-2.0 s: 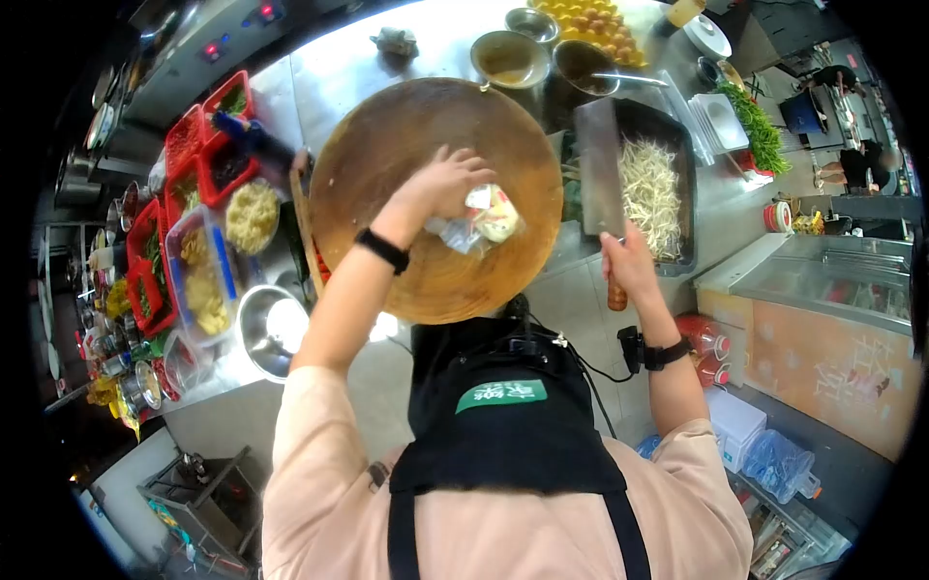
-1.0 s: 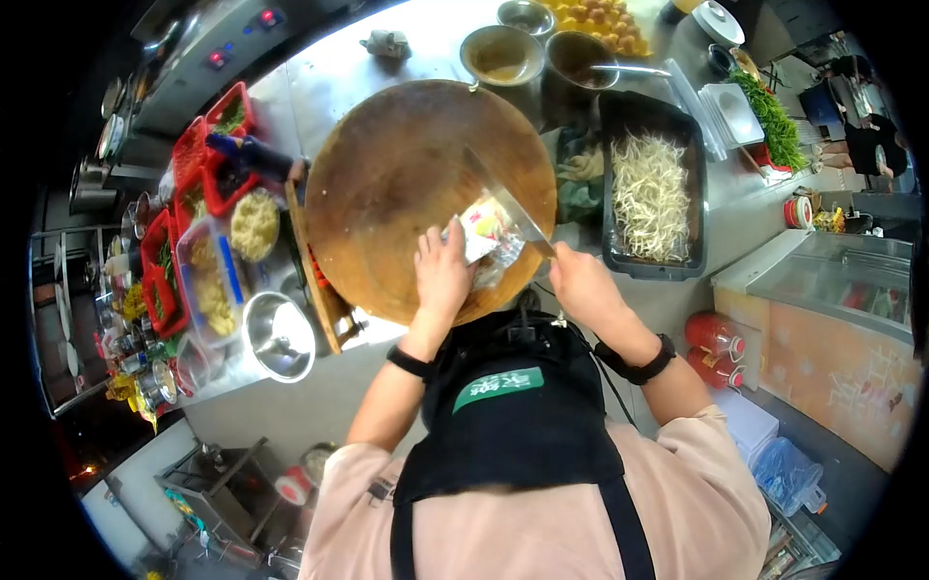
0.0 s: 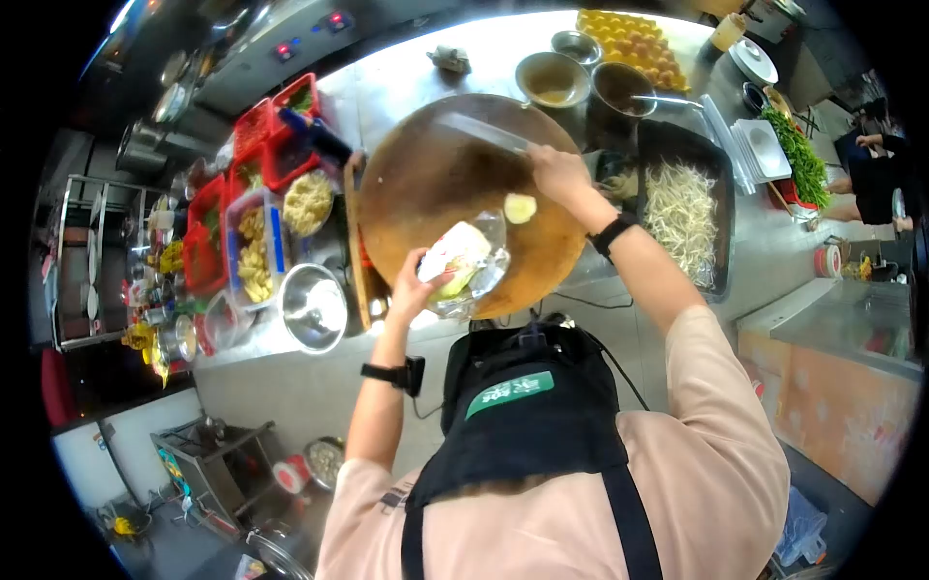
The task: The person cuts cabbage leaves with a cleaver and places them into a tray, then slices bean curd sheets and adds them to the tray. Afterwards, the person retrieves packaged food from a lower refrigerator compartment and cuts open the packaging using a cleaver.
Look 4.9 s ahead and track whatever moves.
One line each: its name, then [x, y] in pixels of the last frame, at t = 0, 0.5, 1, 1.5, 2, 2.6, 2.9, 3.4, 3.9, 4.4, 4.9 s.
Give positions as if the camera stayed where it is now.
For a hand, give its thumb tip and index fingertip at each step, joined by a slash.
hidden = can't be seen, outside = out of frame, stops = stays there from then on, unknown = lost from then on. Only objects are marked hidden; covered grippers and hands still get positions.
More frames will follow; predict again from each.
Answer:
baby napa cabbage head: [459, 261] [459, 246] [459, 244] [443, 262] [374, 254] [378, 284] [459, 300] [748, 350] [818, 332] [865, 254] [866, 239]
clear printed plastic wrapper: [472, 268] [483, 241] [468, 235] [498, 251] [507, 238] [508, 267] [560, 286] [658, 360] [746, 357] [874, 250] [800, 144]
cabbage stem end: [520, 207] [520, 207] [520, 207] [520, 207] [521, 204] [543, 233] [618, 265] [737, 309] [801, 338] [899, 259] hidden
left hand: [450, 274]/[433, 252] [452, 254]/[437, 244] [396, 231]/[416, 232] [438, 259]/[421, 234] [328, 266]/[335, 234] [368, 242]/[408, 242] [459, 242]/[510, 263] [767, 314]/[761, 310] [829, 322]/[820, 322] [867, 231]/[866, 235] [871, 232]/[855, 212]
right hand: [539, 166]/[535, 152] [457, 246]/[471, 203] [489, 214]/[477, 208] [480, 218]/[473, 220] [512, 206]/[515, 198] [534, 246]/[541, 222] [626, 282]/[628, 265] [772, 352]/[770, 337] [832, 351]/[837, 338] [905, 259]/[909, 253] [861, 168]/[857, 159]

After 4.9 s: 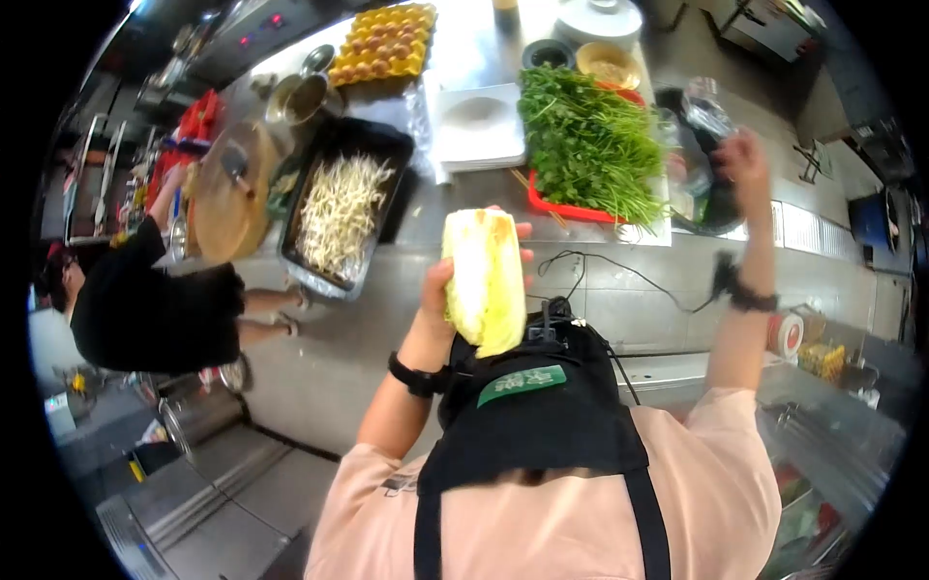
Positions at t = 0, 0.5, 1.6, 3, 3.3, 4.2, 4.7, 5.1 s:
baby napa cabbage head: [485, 280] [405, 305] [640, 276] [666, 224] [621, 226] [264, 316] [296, 251] [295, 258]
cabbage leaf: hidden hidden hidden [653, 261] [614, 231] [351, 176] stops
cabbage leaf: hidden hidden hidden hidden hidden hidden [279, 267] [302, 194]
left hand: [441, 258]/[499, 211] [382, 304]/[404, 258] [647, 273]/[644, 225] [649, 193]/[661, 176] [588, 206]/[615, 177] [241, 314]/[266, 277] [265, 243]/[281, 235] [297, 177]/[304, 171]
right hand: [727, 144]/[727, 131] [437, 261]/[431, 248] [684, 252]/[678, 235] [779, 166]/[788, 154] [677, 230]/[661, 196] [304, 246]/[315, 218] [288, 241]/[299, 223] [292, 248]/[305, 234]

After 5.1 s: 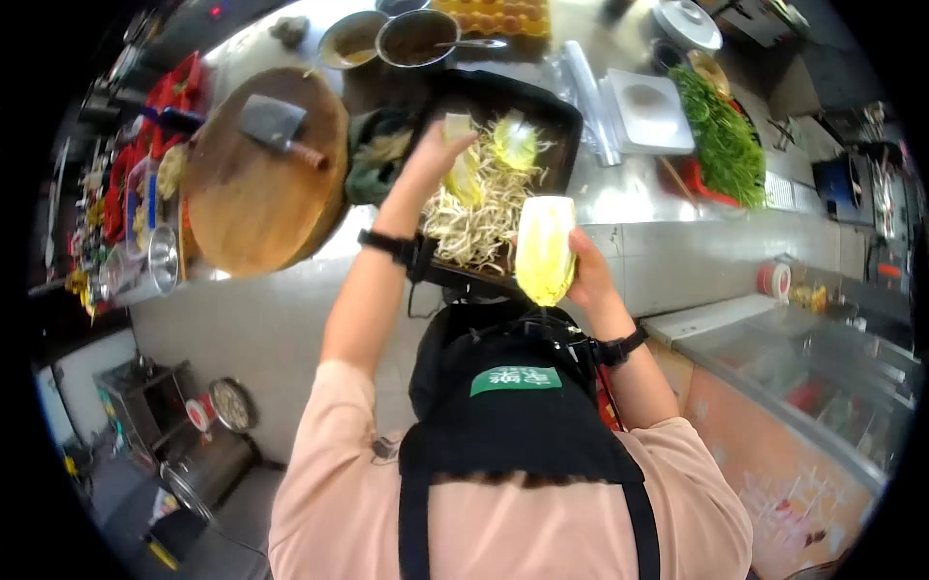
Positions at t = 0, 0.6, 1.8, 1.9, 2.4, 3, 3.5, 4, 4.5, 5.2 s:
baby napa cabbage head: [546, 249] [497, 237] [503, 238] [501, 235] [480, 230] [429, 214] [463, 246] [489, 278] [532, 300] [597, 279]
left hand: [467, 133]/[457, 128] [507, 254]/[482, 204] [519, 260]/[504, 208] [512, 257]/[499, 208] [485, 245]/[481, 203] [414, 213]/[424, 188] [458, 249]/[466, 212] [488, 300]/[506, 236] [507, 320]/[539, 286] [594, 303]/[605, 254]
right hand: [569, 235]/[541, 214] [499, 242]/[527, 198] [504, 235]/[517, 207] [500, 237]/[517, 209] [548, 221]/[546, 209] [571, 230]/[572, 216] [487, 248]/[489, 213] [519, 238]/[519, 221] [573, 284]/[577, 280] [839, 220]/[836, 216]

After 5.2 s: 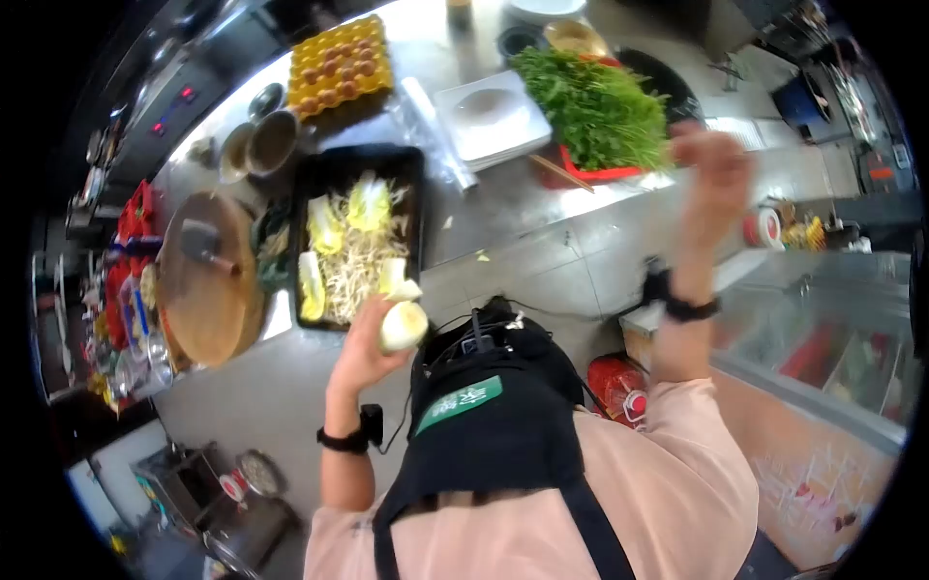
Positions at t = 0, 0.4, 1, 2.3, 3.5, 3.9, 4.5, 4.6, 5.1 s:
baby napa cabbage head: [402, 326] [350, 312] [318, 319] [286, 338] [195, 352] [148, 307] [162, 296] [161, 291] hidden
cabbage leaf: hidden hidden hidden [349, 311] [369, 309] stops
left hand: [409, 348]/[400, 302] [346, 308]/[342, 296] [294, 321]/[309, 295] [284, 330]/[295, 301] [180, 357]/[180, 346] [147, 309]/[138, 312] [159, 299]/[160, 294] [162, 301]/[159, 291] [269, 400]/[278, 380]
right hand: [701, 139]/[697, 135] [603, 149]/[609, 128] [313, 313]/[317, 289] [307, 316]/[304, 295] [379, 298]/[385, 277] [370, 383]/[380, 366] [344, 377]/[352, 363] [342, 369]/[350, 356] [382, 387]/[386, 376]

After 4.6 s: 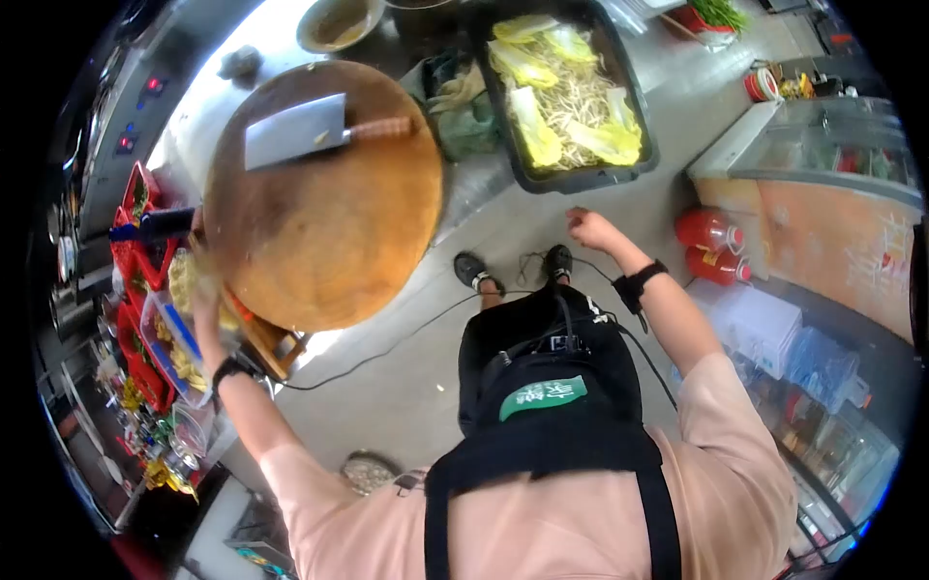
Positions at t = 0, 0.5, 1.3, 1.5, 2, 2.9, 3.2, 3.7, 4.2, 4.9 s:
baby napa cabbage head: [205, 286] hidden hidden hidden hidden hidden hidden hidden [228, 302] [228, 302]
stainless steel refrigerator door: hidden hidden [573, 120] [568, 126] [696, 171] [692, 146] [689, 148] [686, 178] hidden hidden
clear bag of bean curd sheets: hidden hidden hidden hidden [595, 90] [569, 91] [617, 165] [623, 363] [316, 273] [289, 275]
left hand: [216, 289]/[205, 280] [522, 300]/[516, 268] [536, 173]/[520, 163] [535, 180]/[518, 163] [583, 154]/[581, 142] [557, 80]/[542, 69] [581, 158]/[583, 153] [574, 341]/[576, 354] [319, 305]/[323, 302] [259, 297]/[256, 302]
right hand: [571, 232]/[566, 218] [613, 239]/[606, 230] [709, 264]/[707, 251] [698, 251]/[695, 237] [706, 233]/[713, 217] [720, 220]/[730, 210] [720, 223]/[731, 212] [696, 288]/[682, 268] [427, 280]/[406, 270] [308, 237]/[305, 227]

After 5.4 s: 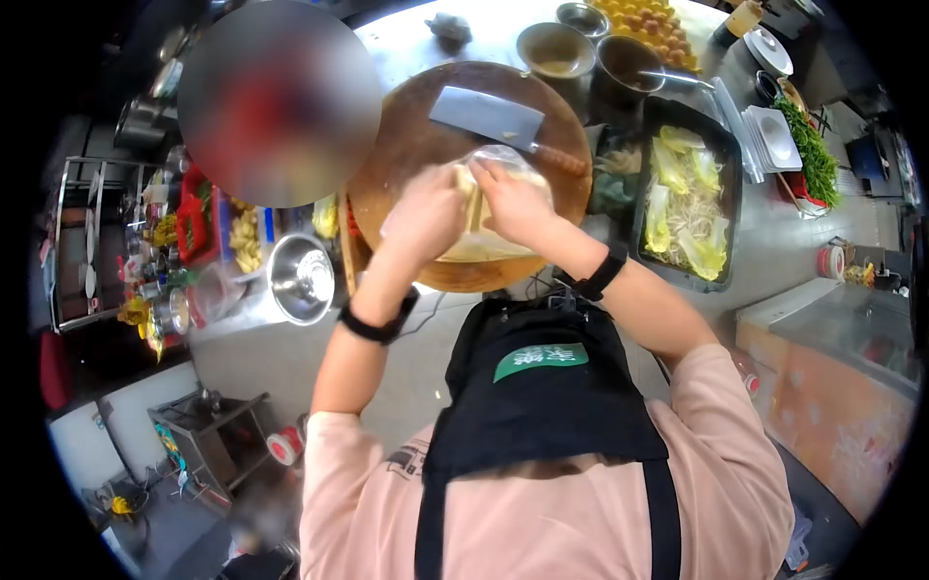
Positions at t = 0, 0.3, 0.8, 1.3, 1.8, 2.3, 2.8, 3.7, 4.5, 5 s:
cleaver with wooden handle: [496, 122] [496, 122] [496, 122] [496, 122] [496, 122] [496, 122] [496, 122] [495, 122] [541, 93] [499, 102]
small stack of bean curd sheets: hidden hidden [454, 195] [444, 198] [451, 182] [453, 184] [436, 192] [406, 168] [489, 110] [491, 96]
left hand: [456, 204]/[458, 203] [460, 204]/[443, 193] [445, 198]/[440, 199] [439, 194]/[439, 199] [456, 197]/[438, 196] [447, 194]/[434, 192] [436, 190]/[438, 176] [390, 162]/[397, 143] [451, 107]/[454, 92] [483, 120]/[484, 93]
right hand: [494, 208]/[476, 165] [499, 200]/[484, 162] [489, 192]/[479, 190] [476, 199]/[457, 184] [486, 194]/[476, 190] [549, 128]/[543, 124] [464, 209]/[452, 202] [556, 159]/[541, 136] [584, 125]/[584, 115] [529, 125]/[534, 118]

